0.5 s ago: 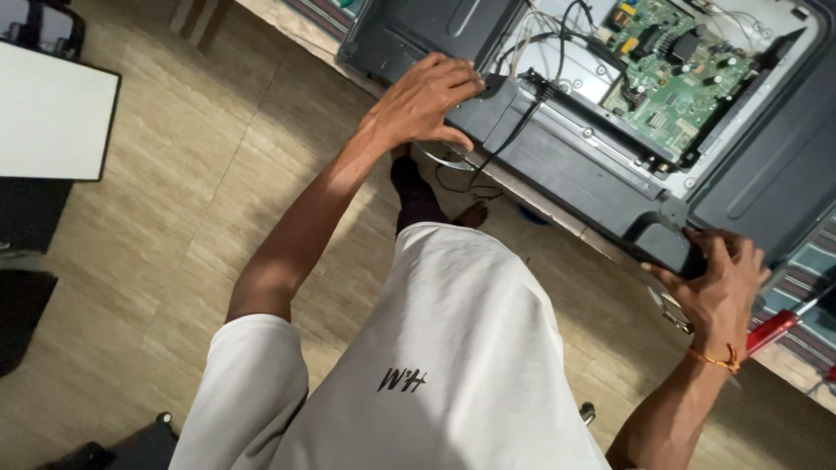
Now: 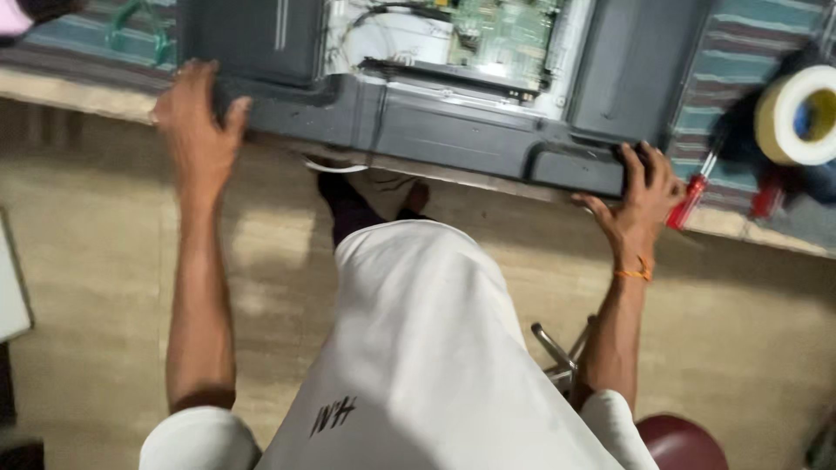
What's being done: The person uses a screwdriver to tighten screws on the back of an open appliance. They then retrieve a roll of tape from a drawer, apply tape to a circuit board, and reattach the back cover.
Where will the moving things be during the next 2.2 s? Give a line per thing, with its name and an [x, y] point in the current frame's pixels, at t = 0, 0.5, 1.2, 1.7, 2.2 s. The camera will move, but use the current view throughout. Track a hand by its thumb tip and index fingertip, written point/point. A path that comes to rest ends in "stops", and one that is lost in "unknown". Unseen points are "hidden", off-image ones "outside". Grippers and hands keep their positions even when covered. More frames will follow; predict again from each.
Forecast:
left hand: [248, 97]/[210, 62] [219, 87]/[196, 64] [199, 77]/[192, 56] [211, 84]/[196, 57] [246, 90]/[197, 56]
right hand: [571, 202]/[622, 150] [589, 200]/[671, 166] [587, 197]/[656, 165] [593, 202]/[657, 156] [627, 174]/[660, 153]

